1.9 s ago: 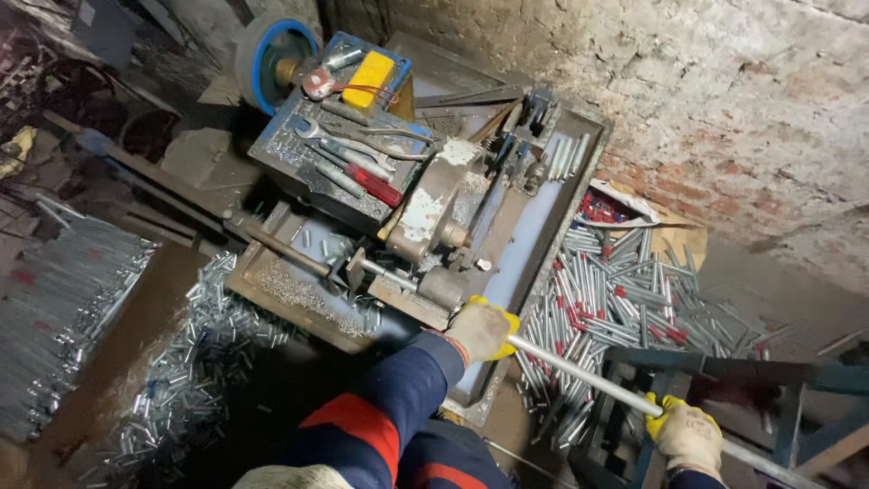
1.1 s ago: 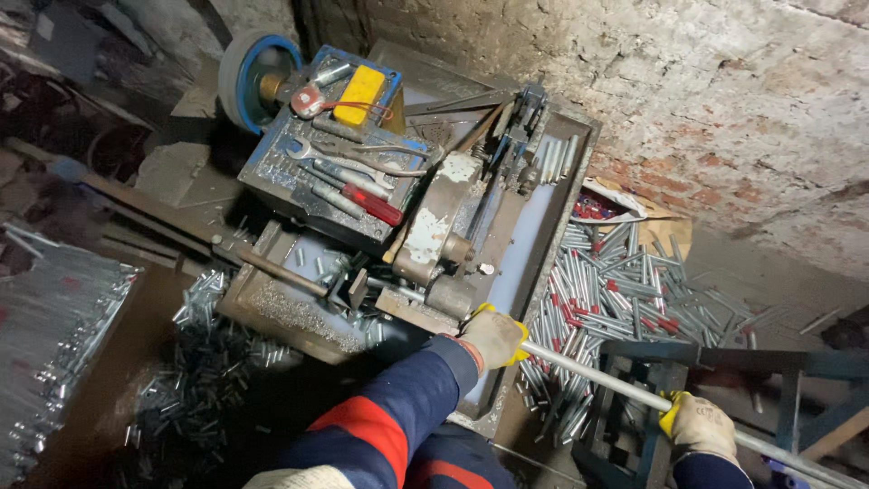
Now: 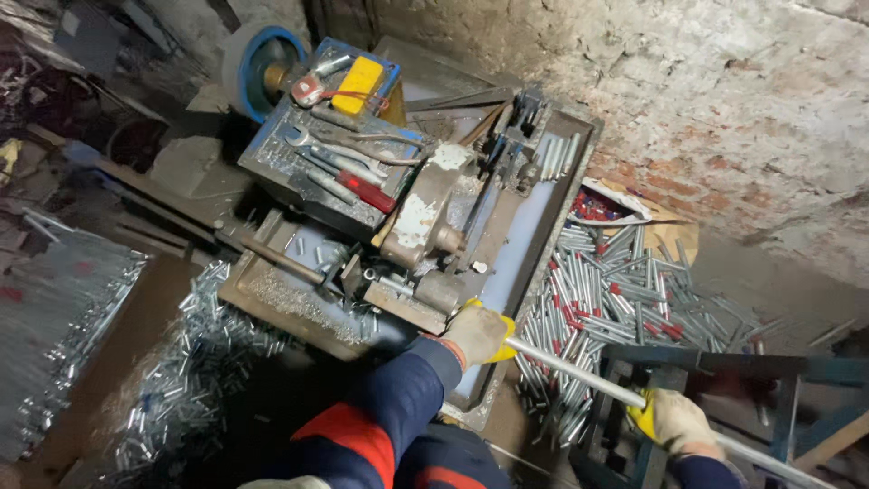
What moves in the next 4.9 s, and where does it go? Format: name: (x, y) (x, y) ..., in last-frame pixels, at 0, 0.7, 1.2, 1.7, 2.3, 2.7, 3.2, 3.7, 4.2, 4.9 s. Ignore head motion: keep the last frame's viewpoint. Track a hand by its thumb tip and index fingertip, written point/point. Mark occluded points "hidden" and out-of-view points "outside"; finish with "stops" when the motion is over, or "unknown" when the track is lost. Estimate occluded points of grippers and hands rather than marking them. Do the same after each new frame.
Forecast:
left hand: (513, 352)/(498, 342) (521, 347)/(505, 336) (519, 339)/(506, 326) (507, 348)/(497, 339) (512, 349)/(502, 340) (514, 349)/(502, 342) (516, 350)/(504, 339) (522, 344)/(508, 332) (514, 349)/(498, 339) (528, 344)/(510, 333)
right hand: (628, 407)/(641, 407) (632, 401)/(659, 403) (650, 401)/(659, 386) (653, 413)/(657, 411) (652, 415)/(664, 415) (648, 412)/(667, 411) (651, 412)/(662, 410) (643, 391)/(659, 398) (620, 405)/(641, 411) (635, 400)/(659, 403)

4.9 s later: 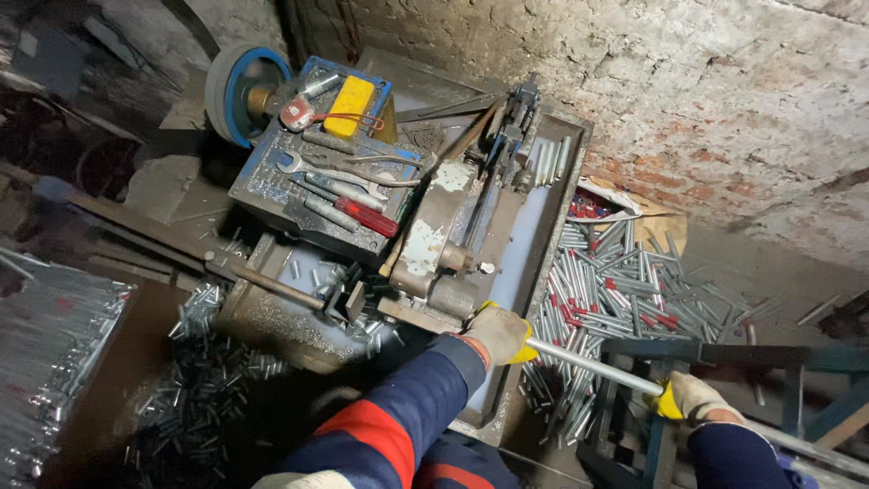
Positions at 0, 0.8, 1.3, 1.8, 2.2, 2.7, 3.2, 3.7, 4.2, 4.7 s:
left hand: (537, 355)/(516, 344) (521, 360)/(507, 354) (523, 359)/(511, 351) (520, 360)/(508, 349) (525, 358)/(508, 349) (525, 363)/(510, 353) (535, 356)/(512, 345) (519, 362)/(503, 356) (526, 359)/(510, 352) (536, 357)/(512, 342)
right hand: (642, 399)/(665, 400) (689, 424)/(690, 418) (674, 406)/(684, 412) (663, 414)/(675, 410) (659, 414)/(674, 408) (667, 418)/(676, 413) (660, 404)/(674, 396) (635, 399)/(653, 400) (657, 404)/(661, 405) (650, 401)/(669, 396)

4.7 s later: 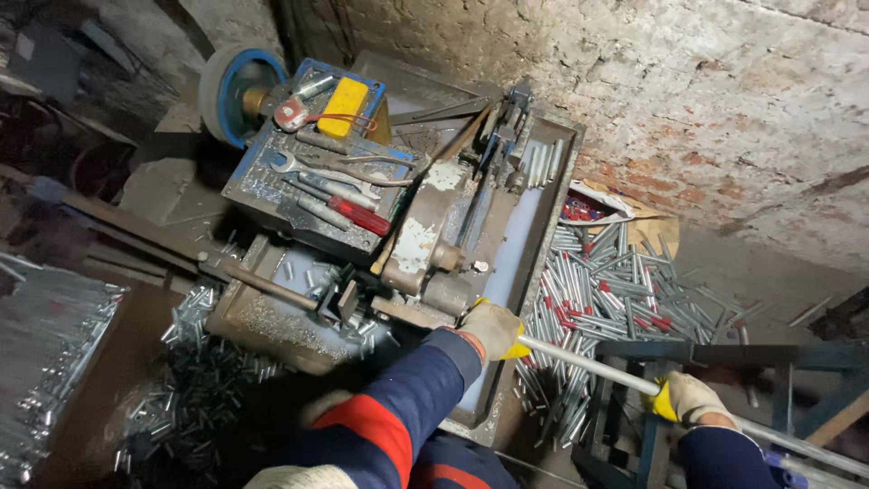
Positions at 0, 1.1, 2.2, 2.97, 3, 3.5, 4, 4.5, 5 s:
right hand: (646, 400)/(665, 395) (677, 407)/(691, 416) (657, 399)/(664, 407) (662, 417)/(672, 408) (661, 417)/(672, 407) (651, 395)/(671, 390) (636, 395)/(652, 404) (653, 408)/(655, 404) (650, 395)/(655, 392)

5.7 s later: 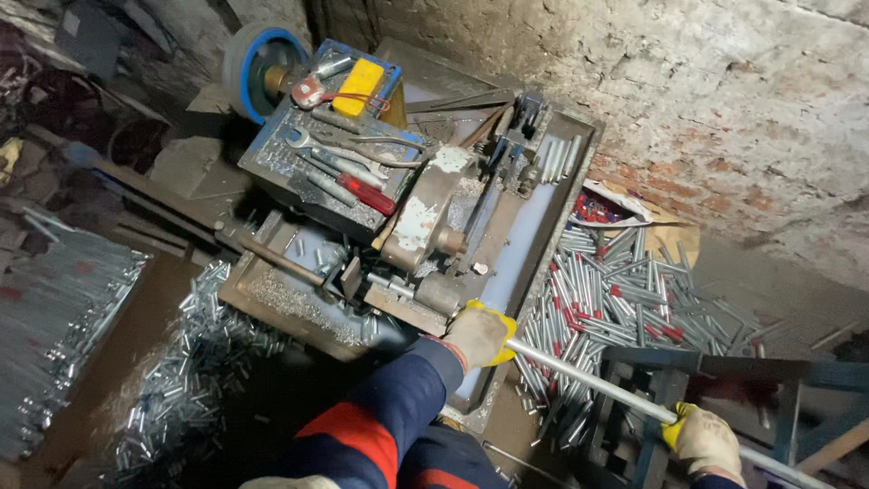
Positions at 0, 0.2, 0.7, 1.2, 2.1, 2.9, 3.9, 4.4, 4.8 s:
right hand: (667, 429)/(672, 416) (656, 406)/(665, 414) (652, 418)/(662, 414) (660, 414)/(664, 409) (629, 403)/(660, 392) (647, 407)/(653, 408) (678, 424)/(688, 419) (658, 421)/(669, 417) (660, 417)/(666, 414)

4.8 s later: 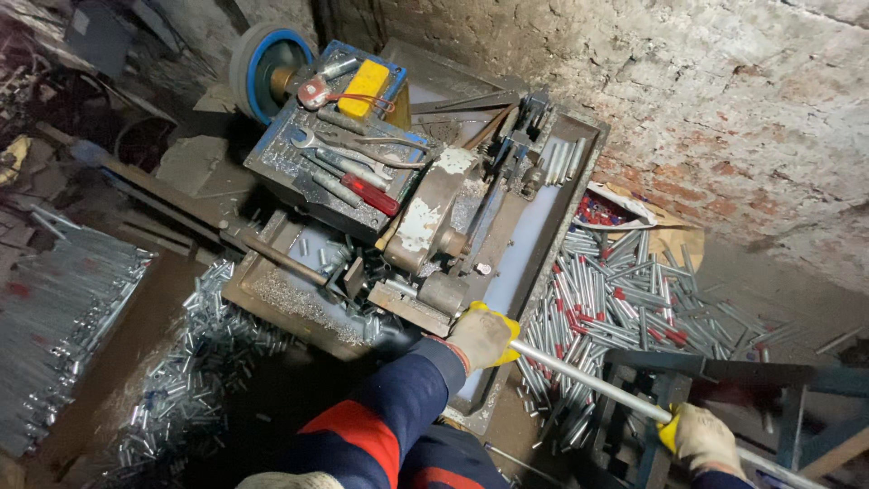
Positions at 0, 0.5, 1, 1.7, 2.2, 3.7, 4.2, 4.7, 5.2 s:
right hand: (661, 423)/(667, 419) (667, 426)/(672, 421) (667, 424)/(672, 418) (625, 417)/(649, 416) (643, 408)/(657, 410) (663, 428)/(678, 431) (658, 429)/(671, 423) (654, 425)/(673, 424) (661, 425)/(670, 419)

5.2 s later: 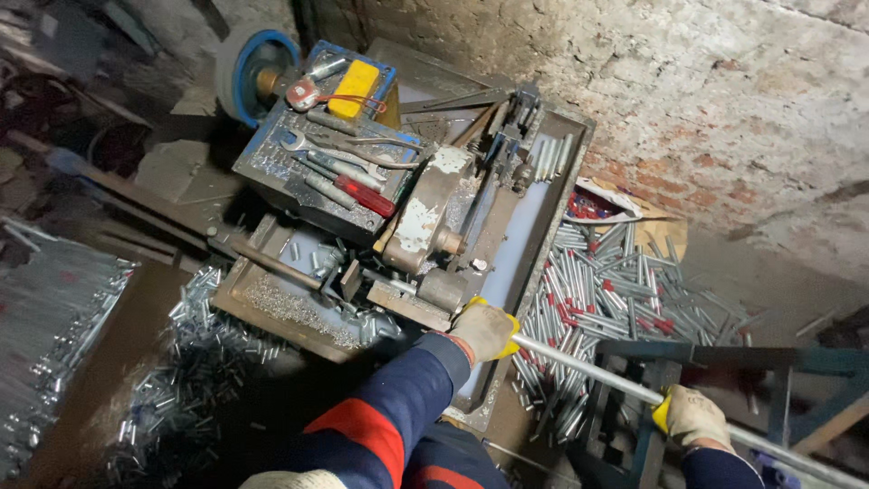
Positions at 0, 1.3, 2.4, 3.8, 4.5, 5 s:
left hand: (515, 345)/(500, 341) (510, 347)/(496, 337) (527, 337)/(508, 325) (516, 347)/(499, 339) (521, 347)/(506, 337) (521, 342)/(502, 332)
right hand: (656, 409)/(663, 403) (614, 381)/(631, 396) (629, 385)/(641, 369) (659, 406)/(663, 405) (660, 413)/(674, 411) (628, 385)/(658, 393)

